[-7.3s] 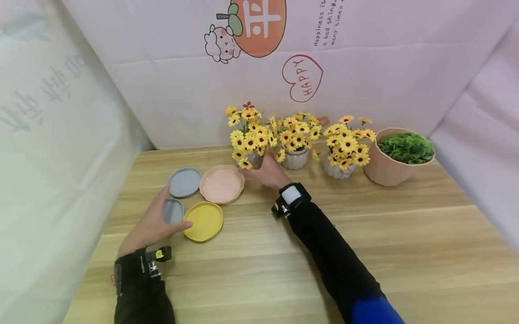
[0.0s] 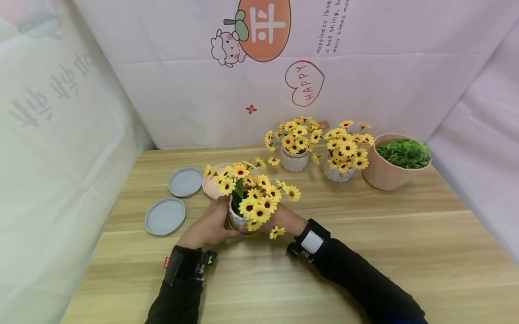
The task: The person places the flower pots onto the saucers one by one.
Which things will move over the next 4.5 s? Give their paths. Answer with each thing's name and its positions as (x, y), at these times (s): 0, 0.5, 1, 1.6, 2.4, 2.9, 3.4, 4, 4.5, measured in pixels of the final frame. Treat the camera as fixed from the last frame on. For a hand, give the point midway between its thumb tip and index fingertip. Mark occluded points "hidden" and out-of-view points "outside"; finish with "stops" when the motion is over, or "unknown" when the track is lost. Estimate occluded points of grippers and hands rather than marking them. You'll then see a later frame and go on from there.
white pot of yellow daisies: (247, 202) (252, 203) (262, 199) (275, 187) (273, 179) (269, 174) (263, 172) (251, 165) (245, 159)
yellow saucer: (245, 229) (250, 230) (259, 228) hidden hidden hidden hidden hidden hidden
pink saucer: (217, 184) (217, 184) (217, 184) (217, 184) (217, 184) (217, 184) (222, 180) (212, 175) (205, 172)
blue-gray saucer: (186, 182) (186, 182) (186, 182) (186, 182) (186, 182) (186, 182) (182, 183) (173, 183) (168, 184)
left hand: (246, 212) (246, 215) (254, 212) (268, 202) (267, 193) (264, 188) (258, 185) (248, 179) (241, 173)

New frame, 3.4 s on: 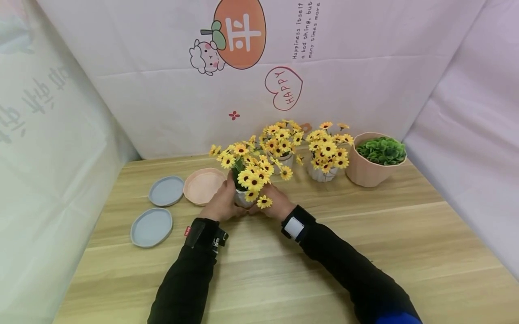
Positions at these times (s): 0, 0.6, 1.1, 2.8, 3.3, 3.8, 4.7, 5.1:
white pot of yellow daisies: (247, 176) (235, 170) (230, 164) (226, 148) stops
pink saucer: (205, 186) (196, 182) (190, 179) (187, 174) stops
blue-gray saucer: (166, 192) (157, 192) (152, 193) stops
left hand: (243, 189) (234, 184) (226, 178) unknown
right hand: (252, 199) (244, 196) (238, 189) (235, 166) (233, 166) (246, 173) (281, 158) (278, 151)

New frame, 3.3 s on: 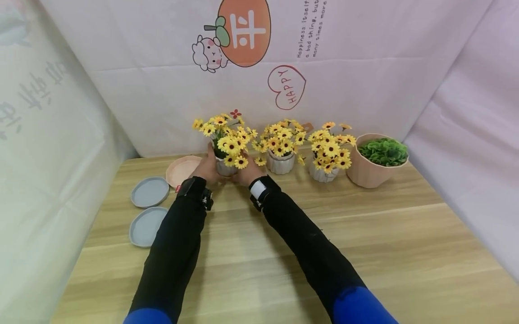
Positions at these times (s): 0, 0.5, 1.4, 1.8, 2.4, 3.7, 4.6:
white pot of yellow daisies: (281, 147) (281, 147) (282, 146) (281, 145) (281, 145) (281, 150) (280, 161)
blue-gray saucer: (149, 227) (149, 227) (157, 224) (156, 225) (174, 223) (240, 217) (240, 217)
left hand: (223, 160) (218, 174) (167, 222) (162, 224) (177, 223) (243, 216) (243, 216)
right hand: (234, 165) (248, 172) (283, 158) (280, 151) (279, 153) (279, 158) (280, 172)

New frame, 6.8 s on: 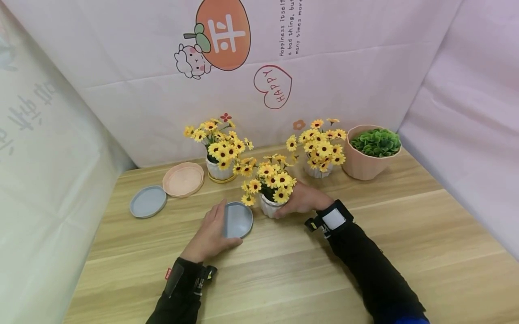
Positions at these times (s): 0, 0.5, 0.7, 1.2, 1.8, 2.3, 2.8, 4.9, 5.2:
white pot of yellow daisies: (272, 186) (271, 192) (271, 196) (271, 196) (257, 193) (233, 199) (225, 204) (255, 211) (261, 206)
blue-gray saucer: (236, 221) (236, 220) (235, 220) (235, 220) (234, 221) (235, 230) (236, 232) (258, 234) (264, 230)
left hand: (239, 219) (239, 219) (239, 219) (238, 219) (238, 219) (238, 217) (220, 217) (245, 215) (251, 219)
right hand: (274, 198) (277, 205) (278, 210) (276, 209) (258, 206) (235, 212) (227, 217) (262, 227) (268, 224)

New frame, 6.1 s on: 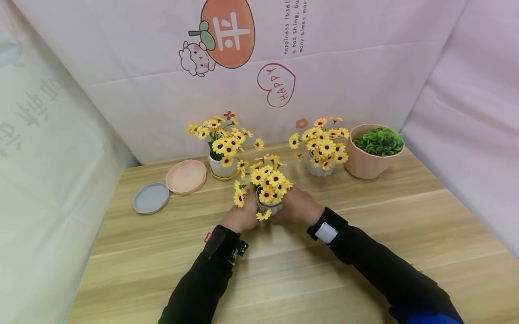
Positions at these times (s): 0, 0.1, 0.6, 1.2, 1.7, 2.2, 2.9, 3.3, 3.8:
white pot of yellow daisies: (268, 188) (268, 186) (268, 178) (266, 169) (264, 162) (263, 157) stops
left hand: (260, 204) (260, 202) (261, 191) (258, 180) (264, 173) (262, 168) (267, 169) (259, 166) (262, 173)
right hand: (276, 206) (275, 205) (275, 199) (272, 190) (270, 183) (270, 178) (270, 172) (273, 182) (276, 171)

